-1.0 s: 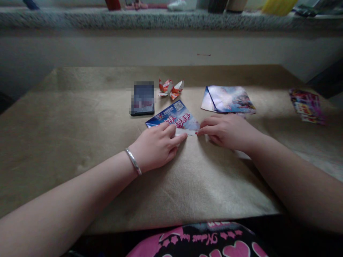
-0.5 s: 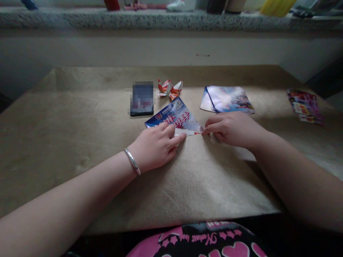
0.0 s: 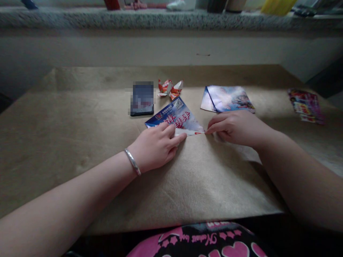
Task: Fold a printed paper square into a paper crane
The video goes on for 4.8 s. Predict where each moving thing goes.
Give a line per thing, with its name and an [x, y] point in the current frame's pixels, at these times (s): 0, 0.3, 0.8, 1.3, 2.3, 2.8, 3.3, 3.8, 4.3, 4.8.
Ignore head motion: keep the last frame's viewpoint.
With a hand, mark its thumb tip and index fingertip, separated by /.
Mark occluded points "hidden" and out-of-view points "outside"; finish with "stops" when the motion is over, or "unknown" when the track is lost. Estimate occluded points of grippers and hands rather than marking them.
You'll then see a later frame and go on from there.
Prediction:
blue printed paper square being folded: [174, 119] [174, 119] [174, 119] [174, 119] [176, 121] [177, 122] [179, 122] [179, 122] stops
left hand: [178, 146]/[185, 136] [178, 146]/[184, 136] [178, 147]/[185, 136] [178, 147]/[185, 138] [171, 141]/[176, 142] [165, 140]/[170, 145] [159, 139]/[164, 148] [158, 141]/[162, 149] [165, 144]/[166, 138] [177, 137]/[176, 138]
right hand: [219, 130]/[207, 135] [220, 128]/[210, 134] [202, 138]/[191, 138] [200, 138]/[188, 139] [202, 138]/[190, 139] [204, 138]/[190, 140] [206, 138]/[192, 140] [205, 138]/[193, 140] [203, 138]/[194, 140] [192, 137]/[191, 137]

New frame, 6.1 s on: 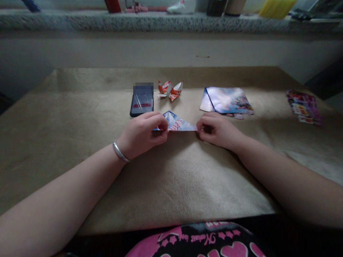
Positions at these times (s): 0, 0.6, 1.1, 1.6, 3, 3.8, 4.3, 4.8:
blue printed paper square being folded: [175, 123] [176, 123] [177, 122] [179, 122] [185, 126] [186, 131] [182, 134] [183, 134]
left hand: [165, 131]/[165, 133] [165, 133]/[165, 133] [176, 140]/[176, 143] [178, 137]/[175, 140] [169, 137]/[173, 139] [168, 134]/[173, 136] [170, 135]/[173, 128] [174, 145]/[175, 122]
right hand: [201, 132]/[200, 134] [206, 131]/[206, 132] [188, 137]/[189, 138] [189, 138]/[188, 139] [197, 134]/[195, 135] [200, 130]/[196, 124] [199, 130]/[199, 128] [196, 131]/[196, 129]

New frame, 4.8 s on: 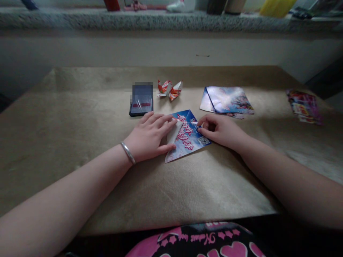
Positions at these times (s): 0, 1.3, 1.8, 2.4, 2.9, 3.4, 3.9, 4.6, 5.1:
blue printed paper square being folded: [185, 134] [185, 124] [184, 123] [185, 124] [192, 125] [197, 126] stops
left hand: [175, 145]/[176, 122] [174, 138]/[175, 130] [174, 138]/[174, 131] [171, 137]/[174, 132] [172, 143]/[179, 135] [173, 147]/[184, 132] [174, 148]/[183, 136] [174, 148]/[185, 137] [174, 147]/[186, 138]
right hand: [198, 131]/[198, 129] [195, 141]/[193, 136] [199, 142]/[193, 142] [198, 143]/[193, 142] [201, 138]/[202, 140] [206, 129]/[212, 132] [203, 129]/[208, 132] [206, 127]/[211, 129] [204, 124]/[201, 118]

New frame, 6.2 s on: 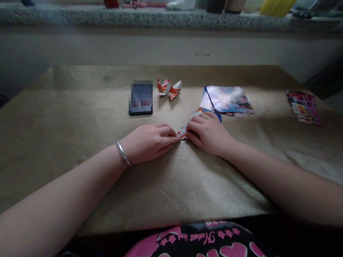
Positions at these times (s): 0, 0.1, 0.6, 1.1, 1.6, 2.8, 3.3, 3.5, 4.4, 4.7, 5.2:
blue printed paper square being folded: [197, 121] [197, 122] [197, 121] [196, 121] [196, 122] [197, 122] [191, 123] [190, 121] [187, 118] stops
left hand: [172, 145]/[182, 140] [173, 144]/[182, 140] [173, 143]/[180, 138] [174, 144]/[174, 142] [174, 143]/[174, 141] [172, 144]/[183, 139] [173, 146]/[178, 145] [172, 146]/[178, 146] [175, 148]/[182, 143] stops

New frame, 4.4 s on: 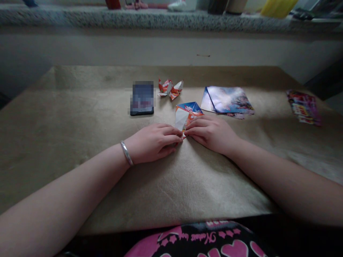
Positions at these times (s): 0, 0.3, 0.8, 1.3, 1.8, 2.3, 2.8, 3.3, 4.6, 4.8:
left hand: [175, 148]/[183, 143] [175, 147]/[183, 143] [174, 148]/[183, 142] [177, 146]/[184, 140] [177, 145]/[185, 140] [177, 145]/[185, 141] [176, 145]/[185, 141] [177, 146]/[185, 142] [173, 136]/[175, 135] [174, 137]/[175, 135]
right hand: [190, 136]/[185, 137] [191, 135]/[186, 136] [192, 135]/[187, 135] [193, 136]/[186, 135] [195, 138]/[186, 138] [196, 136]/[187, 138] [200, 130]/[193, 132] [207, 124]/[201, 125] [195, 132]/[189, 128] [193, 131]/[191, 130]

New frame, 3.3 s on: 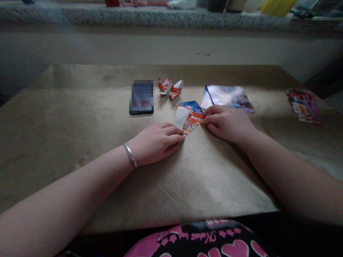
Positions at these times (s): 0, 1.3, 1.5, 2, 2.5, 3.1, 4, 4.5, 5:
blue printed paper square being folded: [189, 117] [187, 118] [187, 119] [186, 124] [185, 126] [186, 125] [194, 121] [186, 123] [186, 122]
left hand: [177, 145]/[186, 141] [174, 135]/[176, 134] [175, 136]/[176, 134] [181, 134]/[178, 135] [176, 131]/[174, 133] [167, 128]/[166, 130] [163, 127]/[162, 126] [176, 129]/[173, 130] [176, 129]/[173, 132]
right hand: [207, 123]/[201, 124] [196, 131]/[190, 127] [194, 130]/[192, 129] [186, 136]/[186, 136] [191, 134]/[190, 137] [199, 130]/[198, 132] [207, 125]/[206, 128] [196, 129]/[193, 130] [199, 129]/[196, 131]

